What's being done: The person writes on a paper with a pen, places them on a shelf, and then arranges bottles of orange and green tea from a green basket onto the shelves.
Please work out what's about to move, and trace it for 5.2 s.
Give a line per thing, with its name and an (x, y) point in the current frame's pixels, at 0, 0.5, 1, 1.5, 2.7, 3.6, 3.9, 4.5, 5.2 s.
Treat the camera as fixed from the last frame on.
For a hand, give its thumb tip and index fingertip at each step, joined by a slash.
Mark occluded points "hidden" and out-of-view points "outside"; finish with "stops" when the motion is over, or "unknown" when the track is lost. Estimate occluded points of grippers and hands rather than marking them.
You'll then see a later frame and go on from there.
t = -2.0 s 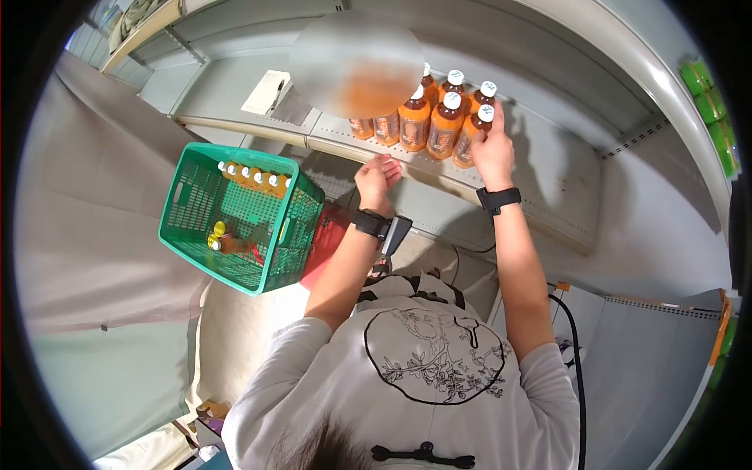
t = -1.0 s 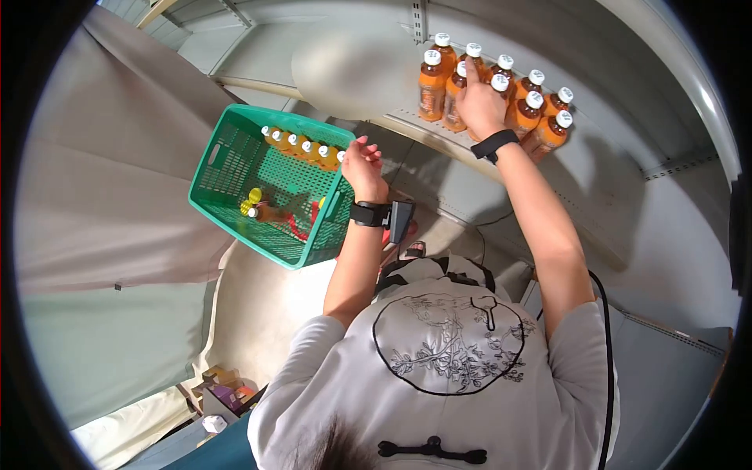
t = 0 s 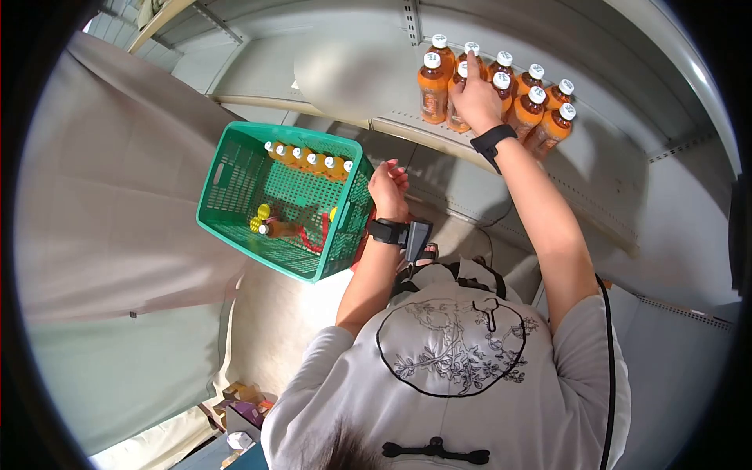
left hand: (384, 163)/(393, 162) (405, 164)/(417, 165) (444, 159)/(455, 165) (515, 160)/(523, 164) (627, 191)/(626, 196) unknown
right hand: (460, 83)/(478, 54) (518, 100)/(541, 77) (554, 123)/(576, 105) (602, 165)/(609, 153) (667, 235)/(665, 225) unknown

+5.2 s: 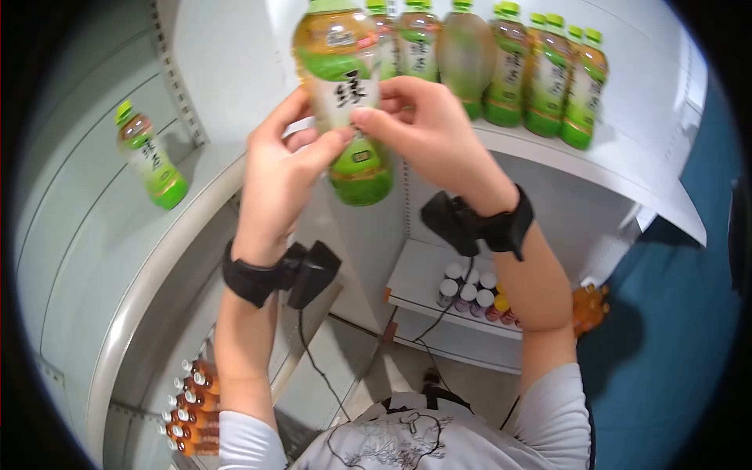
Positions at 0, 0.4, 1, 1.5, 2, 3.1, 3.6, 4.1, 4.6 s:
green tea bottle: (345, 99) (621, 129) (638, 119) (633, 114) (616, 98) (605, 80) (620, 73) stops
left hand: (347, 133)/(334, 88) (629, 154)/(617, 106) (644, 137)/(631, 106) (631, 134)/(619, 113) (616, 117)/(611, 110) (614, 112)/(611, 109) (562, 102)/(545, 105) (168, 167)/(169, 180) (146, 164)/(139, 179)
right hand: (360, 116)/(378, 116) (637, 143)/(629, 137) (646, 130)/(641, 133) (638, 126)/(635, 129) (616, 112)/(617, 118) (608, 106)/(611, 111) (597, 81)/(570, 73) (206, 130)/(221, 130) (169, 145)/(185, 138)

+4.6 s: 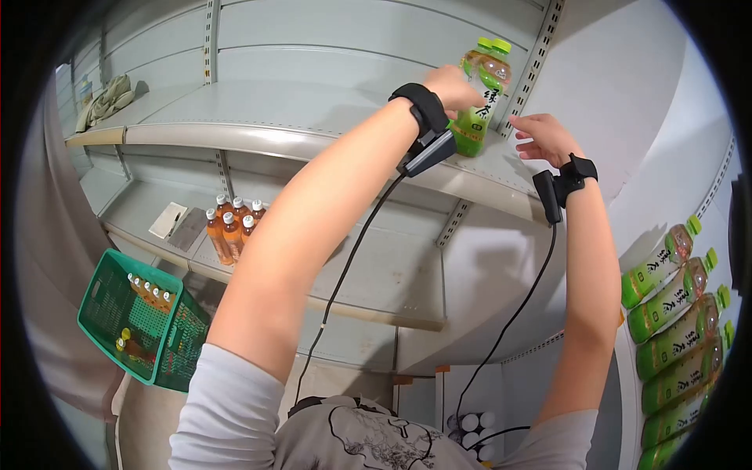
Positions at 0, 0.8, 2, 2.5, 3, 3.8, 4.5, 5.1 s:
green tea bottle: (482, 99) (488, 93) (676, 390) hidden hidden hidden hidden hidden
left hand: (483, 103)/(462, 101) (482, 96)/(465, 95) (675, 401)/(678, 370) unknown
right hand: (509, 118)/(516, 127) (491, 99)/(492, 111) (674, 419)/(673, 414) unknown

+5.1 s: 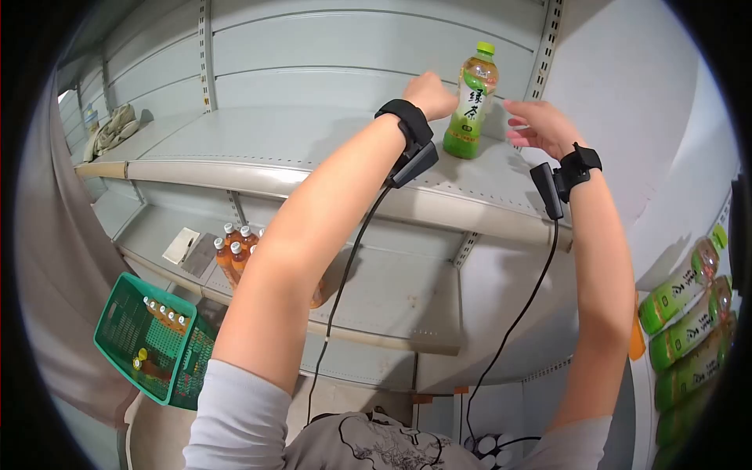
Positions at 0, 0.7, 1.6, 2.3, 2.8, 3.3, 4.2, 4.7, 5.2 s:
green tea bottle: (471, 102) (472, 101) hidden hidden (87, 338) (140, 366) (180, 397) (164, 390) (164, 390)
left hand: (459, 101)/(441, 97) (476, 102)/(460, 101) unknown
right hand: (504, 103)/(511, 112) (474, 93)/(475, 104) unknown

